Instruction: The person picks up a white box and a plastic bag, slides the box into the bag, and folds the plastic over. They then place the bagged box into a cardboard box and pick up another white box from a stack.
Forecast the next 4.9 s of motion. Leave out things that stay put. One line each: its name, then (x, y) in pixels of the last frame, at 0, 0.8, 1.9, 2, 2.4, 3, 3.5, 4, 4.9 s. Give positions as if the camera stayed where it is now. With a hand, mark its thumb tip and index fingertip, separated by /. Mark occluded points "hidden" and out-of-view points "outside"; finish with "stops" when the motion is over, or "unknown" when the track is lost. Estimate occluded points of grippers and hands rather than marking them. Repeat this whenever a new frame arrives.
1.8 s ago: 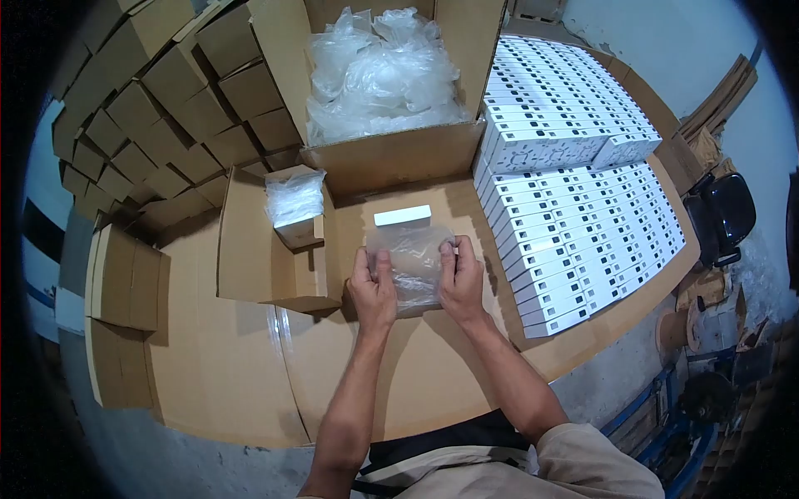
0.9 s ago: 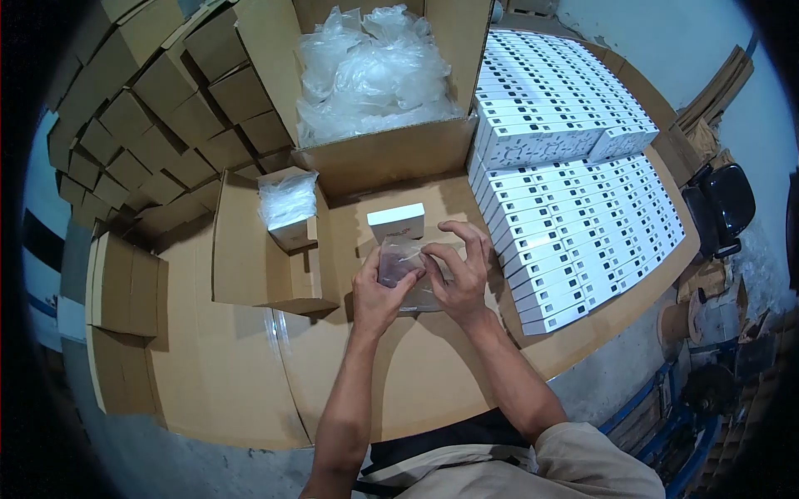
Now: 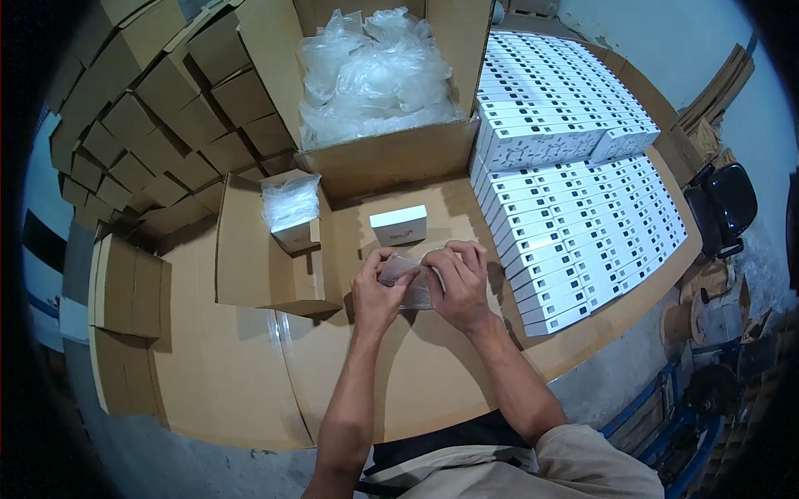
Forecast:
small white box with logo: (399, 225) (399, 225) (399, 225) (399, 225) (399, 225) (399, 225) (397, 223) (417, 187) (417, 211)
clear plastic bag: (411, 279) (412, 272) (405, 277) (404, 271) (405, 268) (410, 263) (401, 257) (405, 257) (407, 261)
left hand: (411, 273)/(397, 260) (413, 273)/(401, 259) (418, 281)/(401, 238) (418, 281)/(403, 249) (420, 289)/(411, 275) (416, 284)/(405, 270) (410, 276)/(399, 265) stops
right hand: (427, 270)/(428, 263) (423, 269)/(428, 242) (410, 269)/(414, 260) (408, 265)/(413, 257) (401, 273)/(408, 265) (466, 206)/(455, 201) (424, 231)/(417, 210) (441, 209)/(454, 200) (454, 209)/(458, 204)

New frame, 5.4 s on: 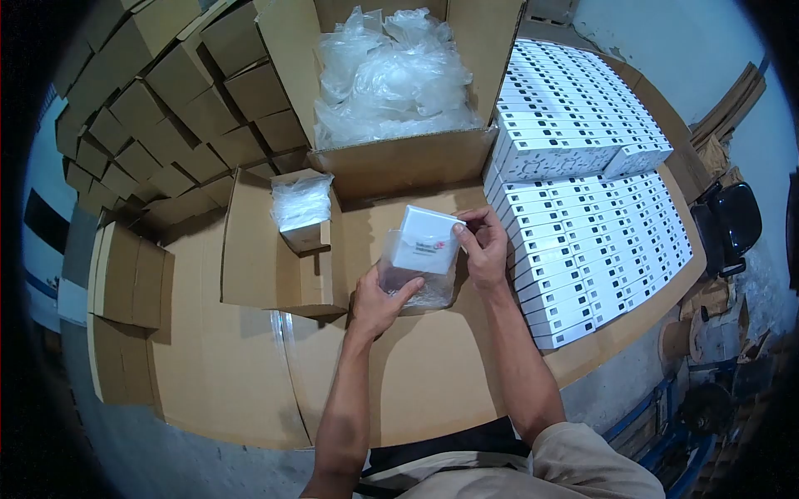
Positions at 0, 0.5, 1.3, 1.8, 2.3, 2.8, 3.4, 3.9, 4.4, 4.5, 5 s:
small white box with logo: (426, 241) (424, 247) (411, 250) (415, 262) stops
clear plastic bag: (417, 268) (415, 265) (409, 263) (411, 262) (411, 255) (411, 253) (412, 259) stops
left hand: (421, 282)/(406, 263) (405, 266)/(403, 258) (372, 252)/(391, 250) (377, 251)/(394, 252) (373, 251)/(390, 240) (402, 258)/(394, 240) (396, 252)/(391, 248) (392, 247)/(383, 245) (393, 248)/(383, 242) (393, 248)/(382, 243) (396, 252)/(374, 239)
right hand: (456, 225)/(461, 220) (448, 229)/(451, 221) (428, 258)/(431, 221) (436, 244)/(436, 240) (438, 235)/(434, 219) (428, 258)/(424, 236) (433, 250)/(450, 256) (438, 266)/(430, 239) (430, 267)/(423, 250) stops

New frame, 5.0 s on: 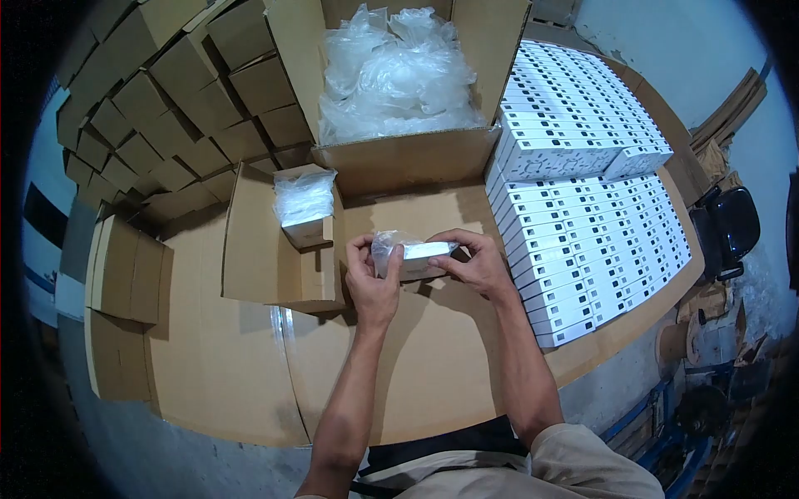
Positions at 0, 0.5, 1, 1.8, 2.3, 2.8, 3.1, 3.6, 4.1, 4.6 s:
small white box with logo: (419, 259) (423, 258) (421, 258) (422, 226) (306, 204) (303, 221) (301, 225) (301, 230) (304, 236) (308, 236)
clear plastic bag: (412, 256) (418, 255) (419, 255) (418, 223) (302, 201) (294, 221) (295, 224) (297, 228) (302, 233) (305, 232)
left hand: (399, 249)/(376, 236) (414, 262)/(414, 246) (410, 261)/(400, 242) (406, 304)/(365, 263) (393, 358)/(399, 331) (400, 351)/(396, 323) (398, 351)/(396, 323) (392, 355)/(393, 319) (398, 348)/(395, 318) (404, 300)/(398, 264)
right hand: (433, 262)/(431, 245) (432, 261)/(433, 240) (435, 262)/(432, 234) (451, 239)/(452, 216) (342, 214)/(341, 192) (328, 225)/(320, 200) (333, 229)/(321, 210) (324, 230)/(321, 221) (324, 230)/(323, 221) (438, 252)/(435, 209)

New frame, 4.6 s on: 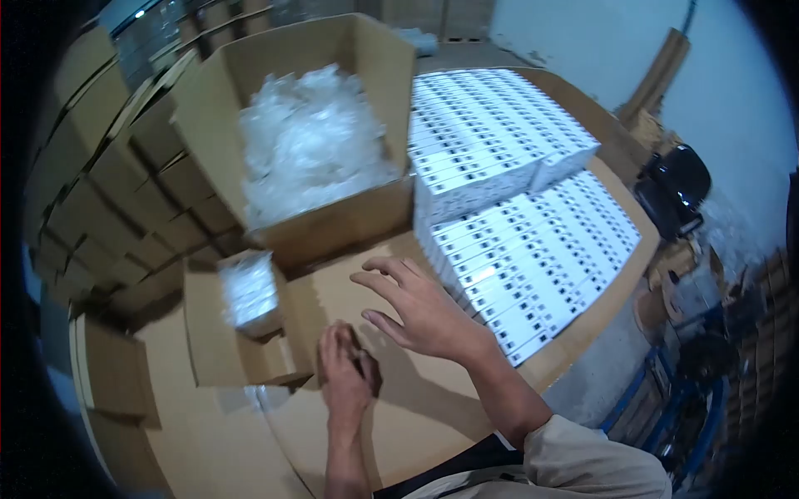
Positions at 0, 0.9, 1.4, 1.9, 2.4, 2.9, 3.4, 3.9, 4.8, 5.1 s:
small white box with logo: (541, 173) (550, 173) (553, 180) (549, 202) (485, 234) (371, 265) (347, 276) (348, 274) (351, 282) (351, 282)
left hand: (360, 357)/(345, 326) (345, 308)/(335, 283) (346, 306)/(337, 283) (346, 309)/(338, 284) (346, 310)/(337, 284) (336, 295)/(328, 277) (324, 287)/(324, 275) (336, 297)/(322, 278) (331, 304)/(306, 276) (332, 270)/(322, 252)
right hand: (371, 314)/(359, 278) (570, 185)/(559, 161) (567, 182)/(566, 165) (564, 209)/(567, 192) (491, 243)/(498, 221) (379, 275)/(380, 254) (367, 294)/(362, 277) (374, 283)/(377, 263) (390, 288)/(381, 253) (392, 286)/(387, 253)

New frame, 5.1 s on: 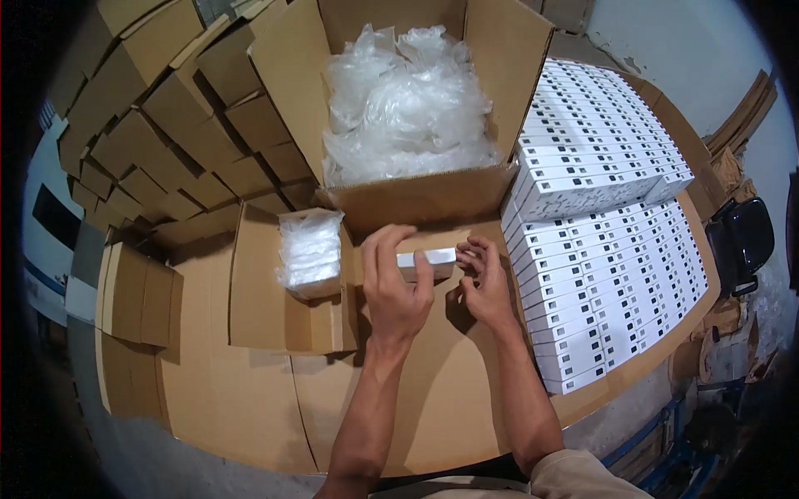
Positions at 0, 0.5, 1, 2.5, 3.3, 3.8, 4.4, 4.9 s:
clear plastic bag: hidden hidden (432, 64) outside (430, 316) (425, 319) (439, 328) (439, 338)
left hand: (414, 253)/(408, 231) (439, 95)/(437, 80) (435, 79)/(428, 65) outside (404, 301)/(410, 297) (389, 295)/(399, 300) (410, 298)/(411, 302) (421, 300)/(416, 307)
right hand: (467, 278)/(470, 241) (468, 277)/(472, 241) (468, 278)/(471, 244) (472, 286)/(477, 256) (446, 324)/(442, 324) (438, 334)/(449, 333) (457, 311)/(464, 296) (456, 314)/(461, 311)

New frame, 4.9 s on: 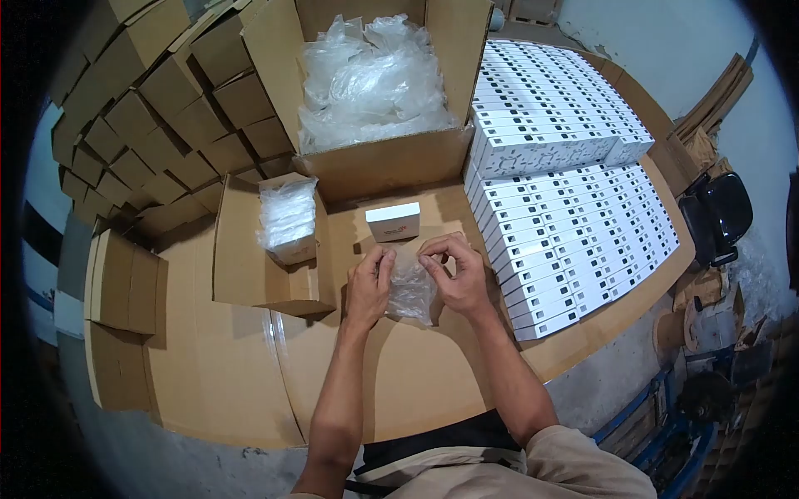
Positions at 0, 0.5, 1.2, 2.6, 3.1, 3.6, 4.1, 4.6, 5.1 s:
small white box with logo: (393, 222) (393, 222) (393, 222) (393, 222) (393, 222) (393, 222) (393, 222) (393, 222) (404, 202)
clear plastic bag: (409, 287) (412, 279) (395, 262) (403, 261) (406, 263) (400, 260) (391, 272) (401, 261) (400, 262)
left hand: (390, 252)/(386, 261) (383, 249)/(382, 260) (349, 246)/(356, 248) (402, 267)/(394, 258) (405, 269)/(398, 263) (403, 270)/(400, 262) (404, 278)/(399, 269) (403, 272)/(396, 266) (402, 270)/(395, 263)
right hand: (423, 260)/(427, 256) (435, 247)/(437, 239) (423, 251)/(428, 265) (428, 246)/(436, 233) (426, 258)/(433, 249) (419, 269)/(421, 252) (397, 271)/(399, 260) (433, 217)/(427, 197) (426, 213)/(433, 194)

